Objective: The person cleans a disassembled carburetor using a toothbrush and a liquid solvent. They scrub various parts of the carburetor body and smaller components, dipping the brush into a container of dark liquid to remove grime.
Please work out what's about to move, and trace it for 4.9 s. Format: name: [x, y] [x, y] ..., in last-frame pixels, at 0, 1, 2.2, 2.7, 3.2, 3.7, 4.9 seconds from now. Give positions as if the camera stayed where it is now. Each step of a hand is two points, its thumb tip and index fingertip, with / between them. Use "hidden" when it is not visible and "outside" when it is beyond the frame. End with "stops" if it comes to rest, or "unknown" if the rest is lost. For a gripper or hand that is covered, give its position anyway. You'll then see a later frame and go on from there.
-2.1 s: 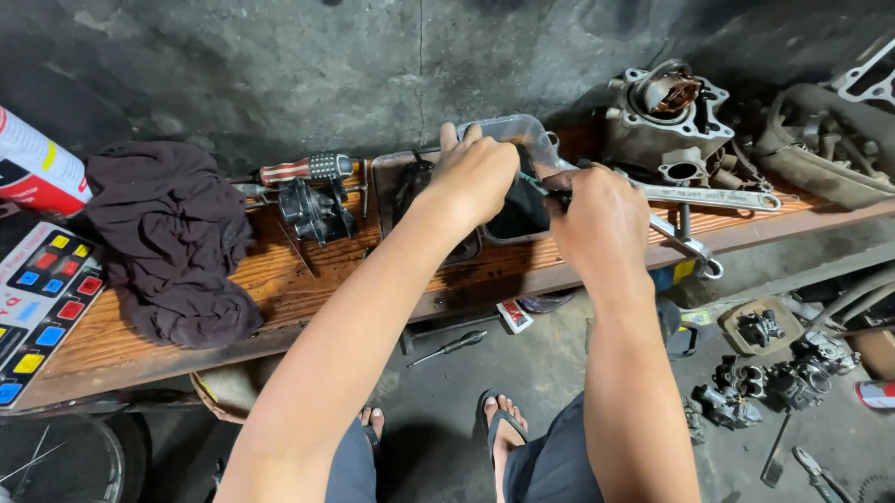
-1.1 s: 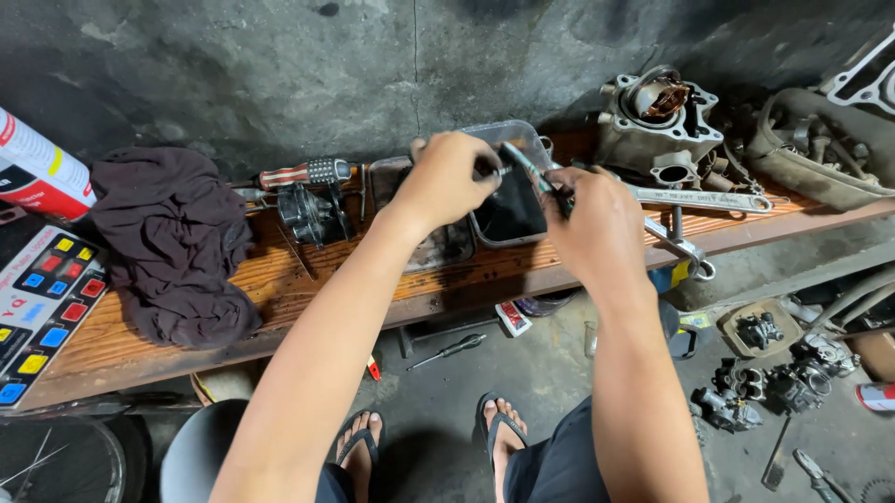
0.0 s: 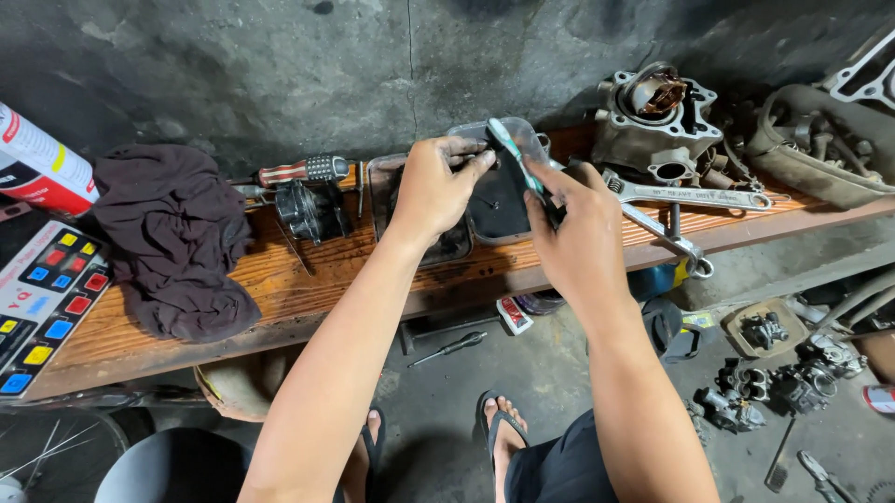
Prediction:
green and white toothbrush: [522, 162] [517, 167] [518, 159] [521, 162] [521, 177] [533, 148] [520, 154]
short dark bolt: [477, 155] [467, 147] [471, 147] [472, 146] [458, 137] [467, 143] [481, 156]
left hand: [487, 155]/[483, 142] [476, 152]/[470, 138] [477, 140]/[465, 146] [481, 136]/[467, 147] [478, 136]/[474, 121] [481, 150]/[479, 124] [487, 164]/[461, 122]
right hand: [536, 194]/[526, 161] [529, 198]/[521, 165] [532, 189]/[522, 156] [534, 190]/[525, 157] [535, 206]/[535, 191] [546, 182]/[549, 163] [539, 179]/[533, 162]

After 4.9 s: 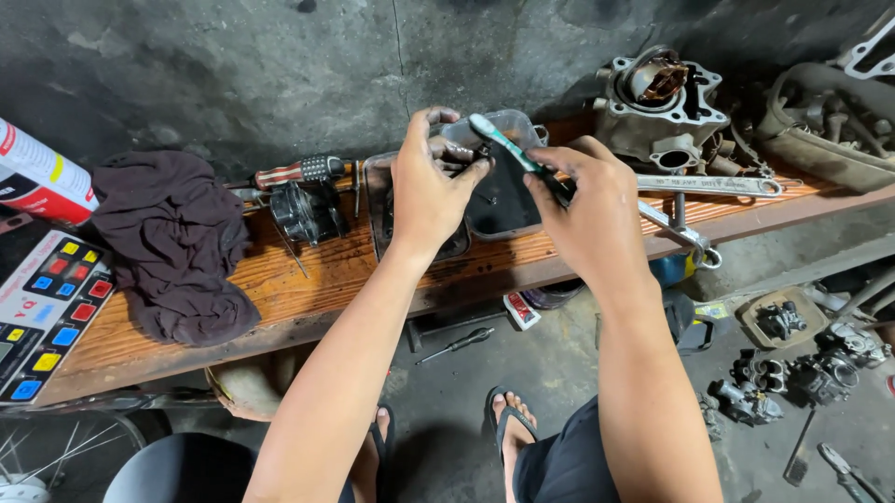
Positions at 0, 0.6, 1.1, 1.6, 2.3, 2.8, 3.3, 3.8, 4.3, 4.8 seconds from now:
green and white toothbrush: [515, 151] [511, 150] [518, 151] [521, 144] [533, 144] [540, 139] [534, 140] [531, 144] [524, 145] [523, 147]
short dark bolt: [477, 154] [477, 154] [479, 154] [480, 145] [472, 141] [484, 148] [498, 151] [487, 149] [475, 148] [473, 154]
left hand: [483, 162]/[455, 120] [484, 159]/[450, 124] [487, 162]/[451, 126] [485, 152]/[461, 122] [468, 152]/[457, 129] [489, 151]/[463, 133] [506, 165]/[476, 131] [498, 157]/[464, 134] [482, 154]/[462, 128] [476, 161]/[456, 138]
right hand: [536, 176]/[529, 158] [529, 176]/[528, 160] [537, 177]/[534, 162] [538, 171]/[537, 157] [552, 173]/[548, 155] [556, 167]/[553, 149] [554, 174]/[552, 158] [543, 175]/[547, 159] [541, 176]/[540, 162] [541, 175]/[539, 159]

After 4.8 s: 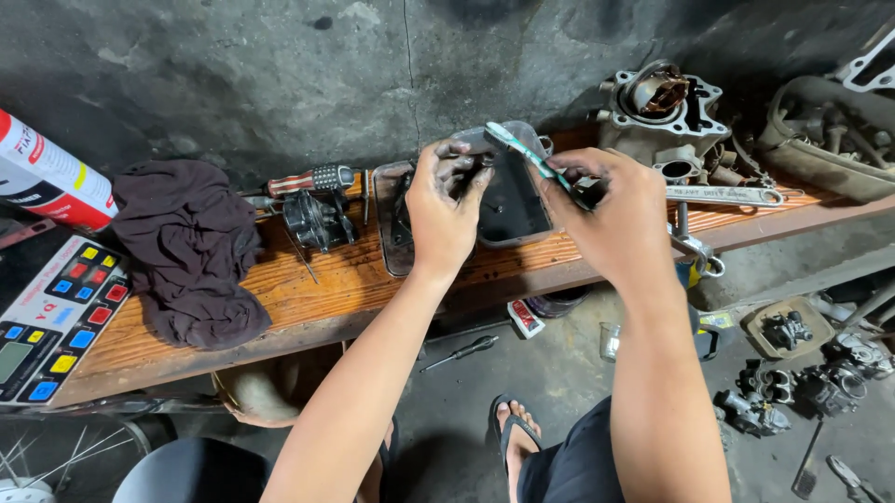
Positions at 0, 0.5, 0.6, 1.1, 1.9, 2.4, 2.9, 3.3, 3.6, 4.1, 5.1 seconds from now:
green and white toothbrush: [529, 155] [527, 160] [525, 170] [520, 163] [513, 178] [519, 183] [527, 182] [528, 176] [520, 182] [529, 193] [524, 165]
short dark bolt: [480, 162] [478, 170] [476, 173] [472, 171] [430, 172] hidden hidden hidden hidden hidden hidden
left hand: [482, 169]/[464, 147] [483, 175]/[458, 156] [483, 177]/[456, 155] [475, 180]/[457, 161] [448, 184]/[453, 166] [434, 211]/[433, 202] [475, 198]/[466, 181] [479, 186]/[468, 170] [470, 185]/[475, 170] [492, 198]/[493, 192] [486, 173]/[487, 164]
right hand: [546, 183]/[545, 168] [546, 190]/[542, 172] [547, 194]/[545, 181] [547, 194]/[543, 177] [533, 198]/[533, 185] [539, 202]/[537, 190] [548, 201]/[546, 188] [548, 197]/[546, 187] [540, 202]/[541, 190] [543, 211]/[544, 203] [552, 190]/[549, 175]

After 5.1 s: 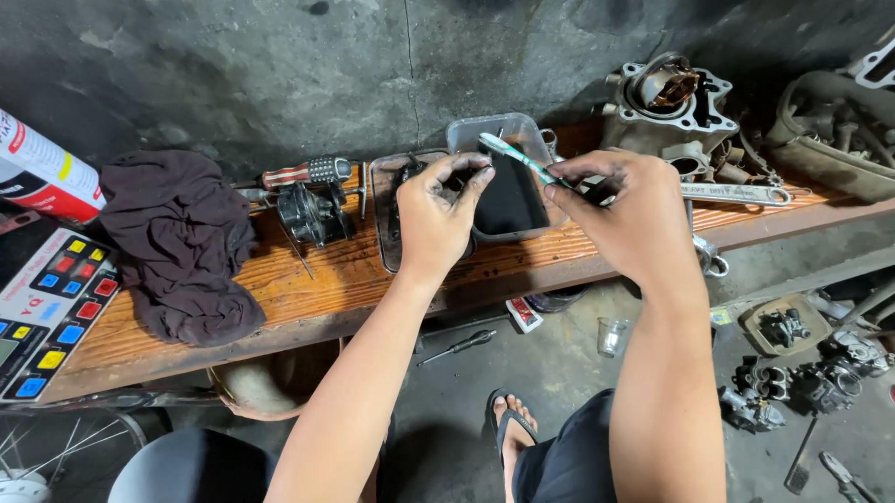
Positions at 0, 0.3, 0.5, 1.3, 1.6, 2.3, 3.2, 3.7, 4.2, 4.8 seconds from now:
green and white toothbrush: [527, 162] [532, 153] [528, 161] [528, 166] [536, 154] [534, 168] [523, 159] [524, 165] [520, 170] [514, 140]
long thin metal pin: [495, 151] [492, 160] [489, 165] [491, 167] [493, 162] [489, 159] [485, 165] [484, 166] [487, 157] [496, 169]
left hand: [488, 169]/[489, 160] [488, 176]/[488, 170] [484, 178]/[486, 169] [492, 183]/[497, 174] [490, 185]/[494, 174] [492, 189]/[495, 180] [482, 185]/[487, 180] [482, 181]/[486, 179] [483, 181]/[487, 178] [502, 203]/[478, 151]
right hand: [555, 188]/[553, 172] [550, 175]/[548, 161] [552, 187]/[552, 173] [554, 186]/[550, 174] [557, 179]/[559, 164] [554, 193]/[552, 180] [546, 180]/[544, 164] [546, 192]/[543, 175] [543, 194]/[538, 177] [497, 176]/[498, 175]

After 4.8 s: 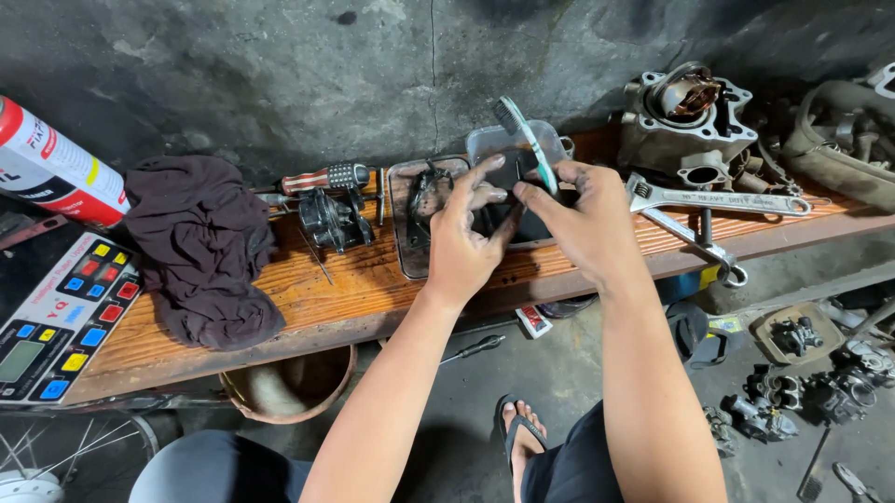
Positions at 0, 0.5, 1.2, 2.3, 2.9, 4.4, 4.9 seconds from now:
green and white toothbrush: [536, 149] [562, 144] [530, 208] [554, 174] [543, 173] [530, 178] [537, 178]
long thin metal pin: [517, 177] [521, 188] [507, 172] [503, 170] [503, 171] [441, 228] [441, 228]
black metal carburetor body: [334, 219] [334, 219] [334, 219] [334, 219] [334, 219] [334, 212] [308, 223]
left hand: [522, 211]/[499, 160] [511, 200]/[520, 183] [497, 186]/[498, 172] [489, 184]/[493, 180] [490, 185]/[500, 184] [410, 211]/[419, 208] [319, 193]/[320, 174]
right hand: [519, 185]/[519, 183] [529, 178]/[535, 164] [551, 224]/[552, 213] [575, 205]/[572, 188] [561, 204]/[553, 184] [549, 190]/[542, 188] [554, 190]/[548, 179]

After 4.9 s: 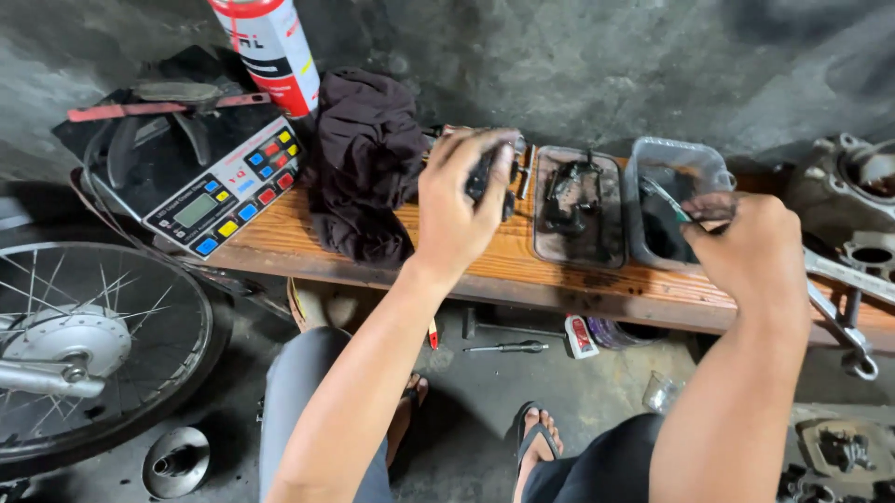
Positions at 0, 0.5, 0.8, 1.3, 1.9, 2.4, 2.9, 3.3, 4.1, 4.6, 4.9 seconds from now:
black metal carburetor body: [488, 179] [503, 194] [490, 189] [497, 191] [516, 161] [492, 144] [506, 146] [517, 150] [504, 171] [515, 167] [512, 170]
left hand: [509, 154]/[516, 137] [525, 142]/[515, 125] [513, 195]/[479, 174] [510, 227]/[494, 169] [535, 206]/[505, 149] [480, 170]/[473, 136] [517, 184]/[482, 123] [525, 193]/[502, 137] [523, 201]/[502, 146] [485, 168]/[501, 157] [480, 174]/[507, 169]
right hand: [693, 227]/[687, 214] [693, 242]/[692, 228] [682, 241]/[681, 228] [688, 243]/[678, 226] [688, 243]/[680, 226] [687, 237]/[679, 223] [685, 238]/[679, 222] [679, 233]/[683, 225] [688, 237]/[679, 225] stops

